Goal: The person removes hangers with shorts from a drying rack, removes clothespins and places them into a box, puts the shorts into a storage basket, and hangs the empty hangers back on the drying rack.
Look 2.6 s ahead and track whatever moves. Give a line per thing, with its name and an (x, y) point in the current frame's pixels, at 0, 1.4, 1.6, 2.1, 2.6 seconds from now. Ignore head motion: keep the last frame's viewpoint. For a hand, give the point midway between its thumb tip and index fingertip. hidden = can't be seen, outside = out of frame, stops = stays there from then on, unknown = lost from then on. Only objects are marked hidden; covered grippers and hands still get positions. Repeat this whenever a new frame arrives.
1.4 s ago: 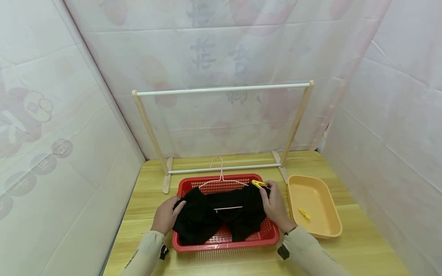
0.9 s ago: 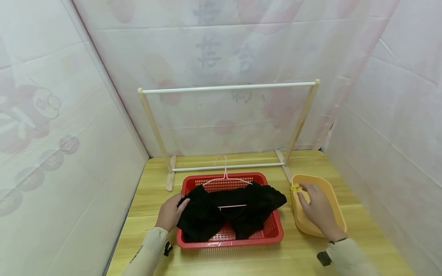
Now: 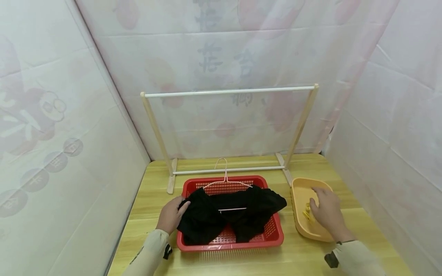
right hand: (318, 194) (266, 192) stops

